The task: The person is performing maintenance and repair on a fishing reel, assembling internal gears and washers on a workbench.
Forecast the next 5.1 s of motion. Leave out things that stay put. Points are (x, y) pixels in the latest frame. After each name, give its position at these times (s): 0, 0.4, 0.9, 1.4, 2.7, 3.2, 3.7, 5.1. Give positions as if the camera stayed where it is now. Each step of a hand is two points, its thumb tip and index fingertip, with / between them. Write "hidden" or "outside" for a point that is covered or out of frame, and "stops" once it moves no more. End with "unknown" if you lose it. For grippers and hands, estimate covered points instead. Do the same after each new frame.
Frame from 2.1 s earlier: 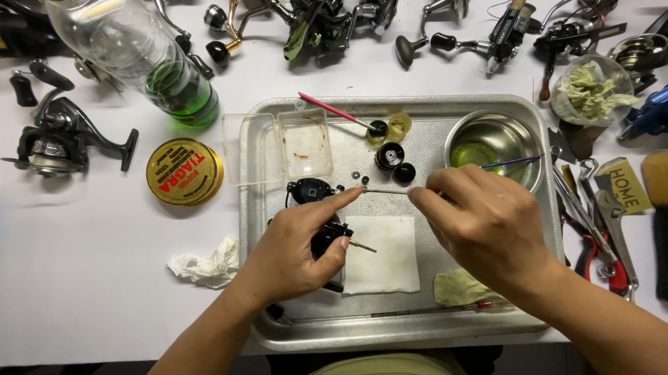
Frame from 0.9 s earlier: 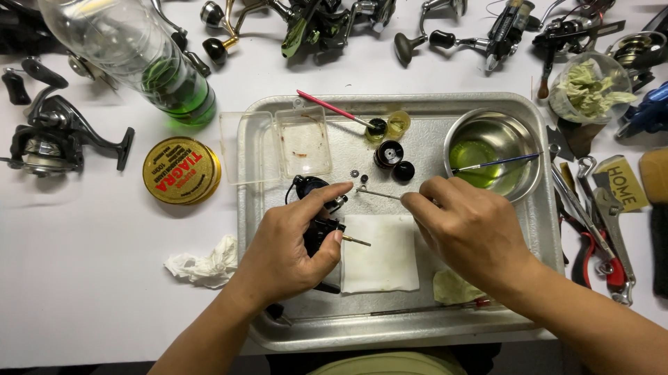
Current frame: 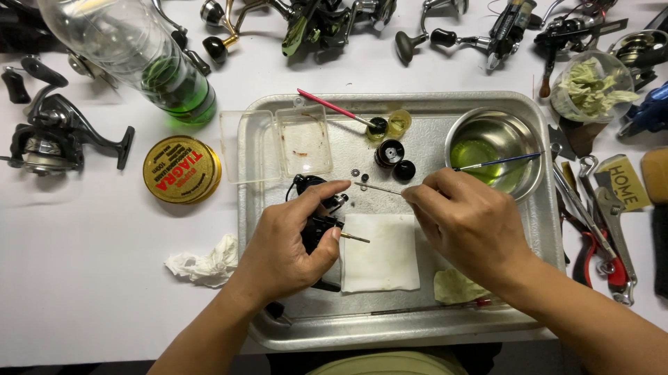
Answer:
black fishing reel body: (319, 231) (317, 229) (309, 219) (307, 218) (309, 216) (312, 219) (313, 219) (319, 211)
short pink-handled screwdriver: (398, 193) (415, 192) (403, 219) (412, 201) (428, 212) (415, 231) (416, 227) (421, 209)
left hand: (335, 235)/(348, 185) (333, 229)/(340, 210) (321, 215)/(328, 206) (320, 212)/(325, 203) (310, 211)/(326, 199) (307, 219)/(328, 203) (315, 216)/(331, 206) (320, 210)/(329, 193)
right hand: (409, 196)/(413, 199) (426, 200)/(420, 191) (417, 225)/(416, 219) (422, 208)/(422, 200) (450, 234)/(443, 210) (435, 240)/(425, 231) (431, 242)/(423, 226) (430, 226)/(440, 190)

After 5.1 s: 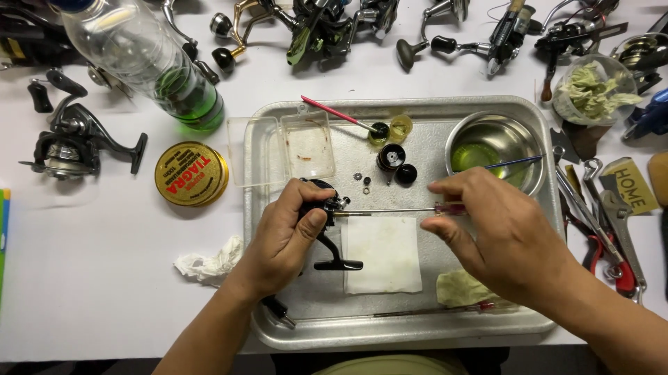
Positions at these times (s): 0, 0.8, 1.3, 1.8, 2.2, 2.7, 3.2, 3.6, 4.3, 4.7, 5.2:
black fishing reel body: (319, 213) (317, 211) (315, 212) (317, 215) (318, 216) (311, 210) (310, 208) (308, 208) (322, 226) (331, 234) (336, 235)
short pink-handled screwdriver: (417, 210) (414, 206) (409, 205) (398, 208) (397, 213) (419, 197) (414, 198) (453, 216) (420, 223) (481, 253) (481, 253)
left hand: (320, 212)/(330, 196) (319, 209)/(328, 196) (319, 210)/(328, 198) (323, 214)/(330, 203) (325, 214)/(330, 203) (316, 205)/(322, 197) (314, 204)/(320, 197) (312, 202)/(318, 195) (315, 223)/(327, 206) (320, 236)/(332, 222) (326, 240)/(333, 226)
right hand: (427, 227)/(436, 192) (419, 216)/(426, 196) (417, 210)/(430, 203) (402, 204)/(410, 201) (406, 204)/(419, 214) (422, 205)/(439, 202) (421, 196)/(432, 203) (468, 222)/(464, 217) (416, 239)/(420, 241) (360, 238)/(358, 225) (355, 234)/(359, 231)

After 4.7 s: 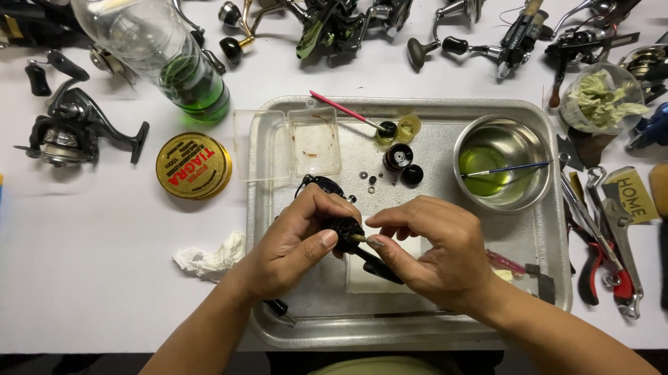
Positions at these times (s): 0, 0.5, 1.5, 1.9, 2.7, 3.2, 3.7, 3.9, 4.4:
black fishing reel body: (343, 233) (348, 235) (351, 233) (348, 230) (339, 227) (323, 207) (323, 209) (324, 208) (317, 204)
small black reel lever part: hidden hidden hidden hidden (379, 234) (405, 202) (396, 198) (386, 199) (391, 204)
left hand: (333, 236)/(344, 222) (338, 240)/(345, 226) (342, 237)/(351, 226) (339, 231)/(354, 217) (337, 220)/(355, 210) (309, 200)/(329, 189) (313, 199)/(333, 188) (311, 200)/(329, 189) (297, 191)/(313, 179)
right hand: (372, 238)/(370, 225) (367, 234)/(371, 232) (370, 234)/(376, 233) (369, 231)/(374, 223) (378, 235)/(377, 222) (404, 211)/(408, 186) (408, 200)/(404, 195) (401, 198)/(402, 193) (402, 280)/(404, 277)

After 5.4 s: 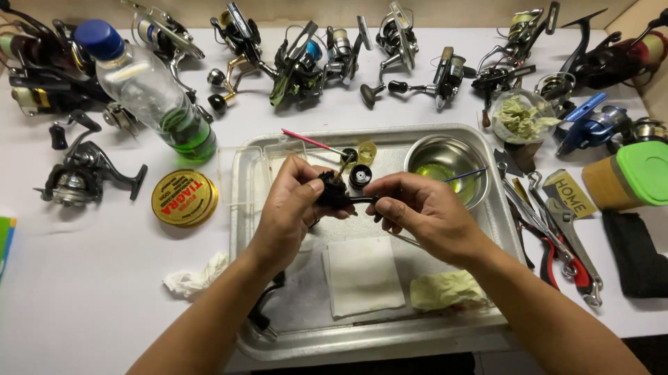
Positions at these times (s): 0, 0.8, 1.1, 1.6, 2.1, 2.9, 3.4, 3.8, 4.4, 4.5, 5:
black fishing reel body: (334, 194) (358, 205) (355, 206) (353, 208) (352, 211) (354, 219) (353, 222) (351, 219) (308, 183) (308, 184) (299, 185)
left hand: (318, 182)/(319, 179) (346, 215)/(343, 200) (342, 215)/(338, 201) (346, 218)/(340, 203) (350, 223)/(339, 197) (332, 212)/(351, 189) (339, 223)/(354, 208) (337, 224)/(363, 210) (290, 191)/(294, 173) (290, 191)/(292, 175) (286, 195)/(282, 176)
right hand: (377, 202)/(366, 191) (403, 206)/(395, 191) (396, 227)/(399, 203) (392, 218)/(395, 210) (394, 215)/(398, 202) (400, 215)/(403, 180) (397, 218)/(399, 182) (414, 218)/(413, 169) (448, 200)/(451, 186) (456, 210)/(456, 200) (467, 303)/(463, 300)

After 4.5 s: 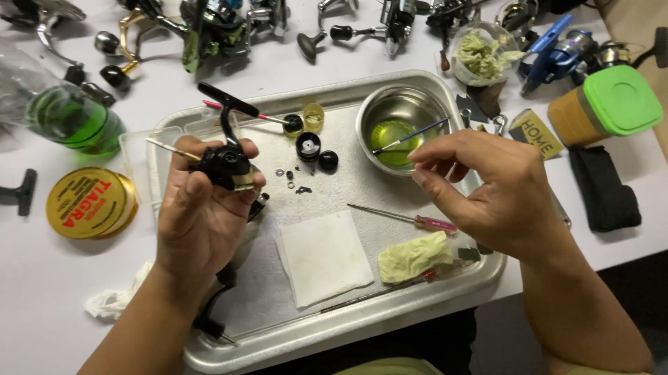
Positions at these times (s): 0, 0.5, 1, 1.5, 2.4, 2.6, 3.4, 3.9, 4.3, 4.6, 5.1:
black fishing reel body: (227, 166) (217, 169) (210, 166) (203, 161) (171, 153) (177, 152) (180, 154) (184, 156) (187, 158) (197, 159) (190, 161)
long red-handled screwdriver: (396, 289) (396, 289) (396, 292) (402, 289) (325, 234) (310, 239) (312, 236) (319, 235) (325, 232) (336, 210) (325, 204)
left hand: (200, 179)/(206, 157) (197, 184)/(193, 160) (193, 180)/(186, 162) (183, 168)/(181, 156) (125, 152)/(185, 135) (131, 153)/(189, 136) (136, 155)/(184, 139) (145, 159)/(179, 141) (151, 161)/(175, 151) (170, 173)/(181, 155) (165, 177)/(171, 157)
right hand: (415, 172)/(414, 161) (441, 270)/(435, 268) (438, 278)/(446, 280) (462, 272)/(429, 270) (387, 274)/(367, 250) (370, 276)/(354, 254) (373, 274)/(356, 254) (379, 274)/(362, 253) (384, 270)/(370, 246) (386, 230)/(372, 234) (367, 221)/(362, 212)

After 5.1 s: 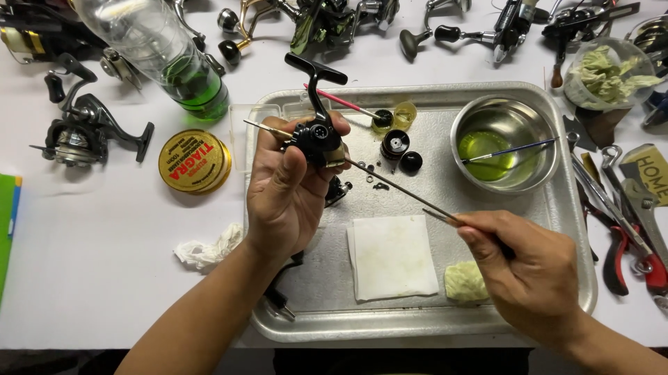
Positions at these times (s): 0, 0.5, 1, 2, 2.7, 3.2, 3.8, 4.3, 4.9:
black fishing reel body: (316, 142) (309, 134) (288, 151) (290, 152) (291, 153) (290, 151) (292, 153) (298, 155) (303, 157)
long red-handled screwdriver: (433, 207) (411, 213) (388, 234) (386, 228) (411, 219) (410, 217) (412, 214) stops
left hand: (295, 153)/(298, 134) (284, 137)/(300, 125) (263, 149)/(289, 132) (267, 153)/(287, 135) (264, 155)/(284, 136) (264, 153)/(283, 132) (266, 156)/(284, 136) (272, 160)/(290, 140) (278, 162)/(296, 142)
right hand: (463, 233)/(457, 222) (445, 246)/(424, 227) (415, 266)/(400, 248) (415, 256)/(411, 237) (425, 247)/(448, 237) (447, 240)/(447, 232) (439, 238)/(457, 233) (440, 229)/(472, 241) (435, 224)/(453, 231)

